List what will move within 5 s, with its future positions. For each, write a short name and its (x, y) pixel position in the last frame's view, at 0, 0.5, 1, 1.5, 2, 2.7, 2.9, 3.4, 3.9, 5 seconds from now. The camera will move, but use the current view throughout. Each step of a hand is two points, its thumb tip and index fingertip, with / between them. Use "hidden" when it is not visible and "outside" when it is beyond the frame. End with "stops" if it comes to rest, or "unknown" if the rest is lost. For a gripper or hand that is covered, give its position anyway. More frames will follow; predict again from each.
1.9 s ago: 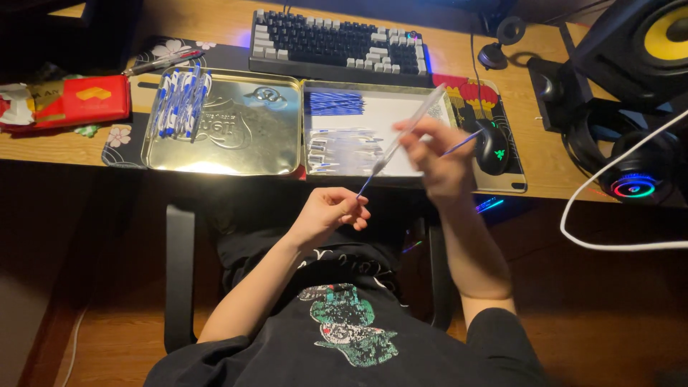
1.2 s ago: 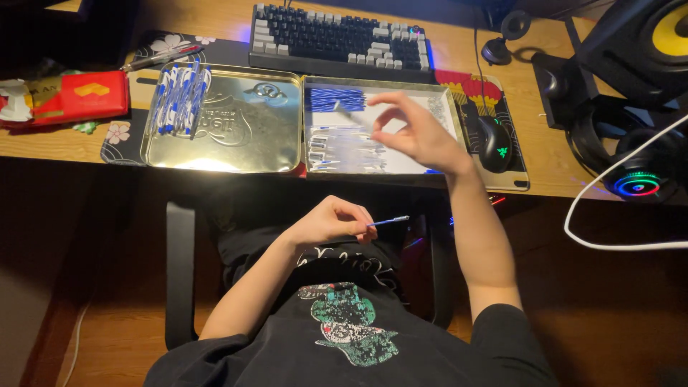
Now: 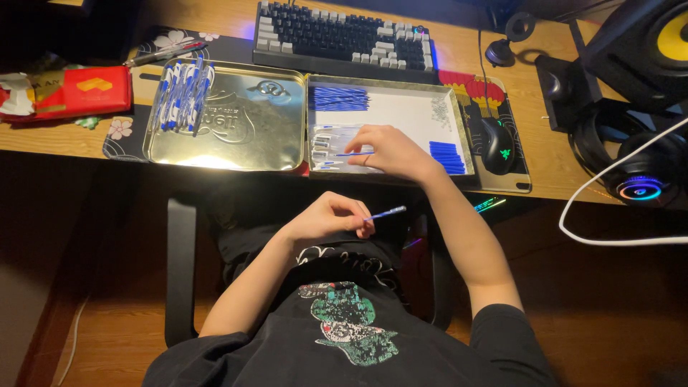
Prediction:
blue ink refill: (378, 216) (353, 157) (361, 148) (345, 130) (344, 125) (342, 117) stops
blue ink refill: (358, 154) (403, 118) (443, 86) (452, 86) (484, 102) (488, 132) (489, 140) (485, 143) (482, 142) (497, 152)
small metal spring: (398, 210) (364, 136) hidden hidden hidden hidden hidden hidden hidden hidden
left hand: (367, 225)/(369, 231) (342, 178)/(347, 182) (344, 177)/(352, 183) (329, 154)/(336, 159) (328, 103)/(325, 106) (415, 181)/(459, 179) (459, 154)/(489, 158) (282, 110)/(314, 111) (202, 143)/(223, 138) (320, 107)/(326, 102)
right hand: (347, 162)/(349, 153) (376, 133)/(362, 124) (445, 95)/(444, 102) (452, 95)/(451, 88) (470, 93)/(465, 99) (490, 118)/(499, 108) (493, 114)/(499, 108) (490, 117)/(494, 114) (479, 117)/(484, 113) (500, 123)/(495, 116)

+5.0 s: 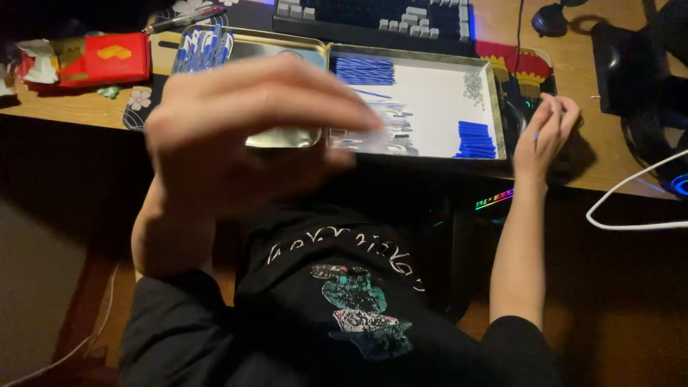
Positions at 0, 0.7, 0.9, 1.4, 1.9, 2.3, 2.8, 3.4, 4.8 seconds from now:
blue ink refill: (536, 138) (571, 173) (545, 172) (521, 144) (537, 120) (540, 120) (538, 123) (546, 154) (425, 194)
blue and white click pen: hidden hidden (234, 61) (330, 131) (333, 127) (335, 129) (341, 131) (359, 169) (369, 175)
black computer mouse: (521, 124) (521, 124) (521, 124) (527, 123) (531, 123) (535, 123) (535, 124) hidden (550, 139)
left hand: (335, 87)/(342, 82) (226, 66)/(227, 67) (231, 60)/(236, 70) (330, 144)/(326, 126) (327, 145)/(326, 130) (326, 142)/(324, 131) (333, 146)/(329, 131) (362, 164)/(357, 147) (375, 180)/(372, 168)
right hand: (543, 105)/(539, 97) (613, 164)/(560, 142) (569, 151)/(511, 149) (514, 126)/(507, 118) (519, 117)/(543, 98) (524, 115)/(539, 102) (522, 115)/(537, 103) (539, 126)/(532, 115) (397, 185)/(380, 175)

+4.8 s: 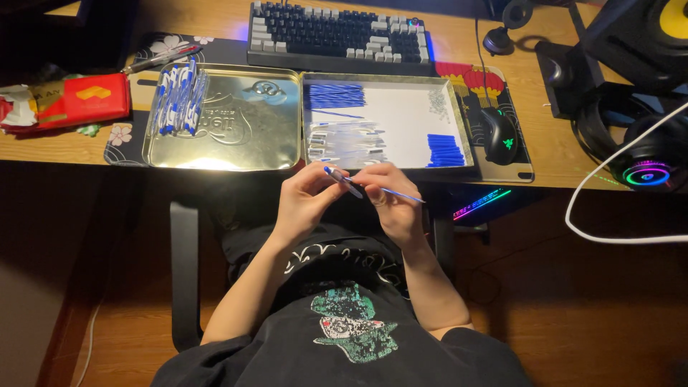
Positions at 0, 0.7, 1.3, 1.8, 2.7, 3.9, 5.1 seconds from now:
blue ink refill: (396, 192) (408, 183) hidden hidden hidden hidden hidden
blue and white click pen: (344, 182) (362, 192) (369, 215) stops
blue pen plunger: (328, 170) (379, 183) (447, 137) hidden hidden hidden hidden
black computer mouse: (498, 135) (498, 135) (498, 135) (497, 132) (495, 132) (485, 132) (483, 133)
left hand: (351, 187)/(347, 176) (365, 197)/(368, 188) (376, 221)/(381, 216) (373, 218)/(379, 213) stops
right hand: (369, 186)/(353, 179) (370, 185)/(368, 176) (444, 133)/(448, 127) (478, 118)/(470, 116) (484, 126)/(494, 112) (477, 127)/(484, 111) (474, 130)/(480, 113)

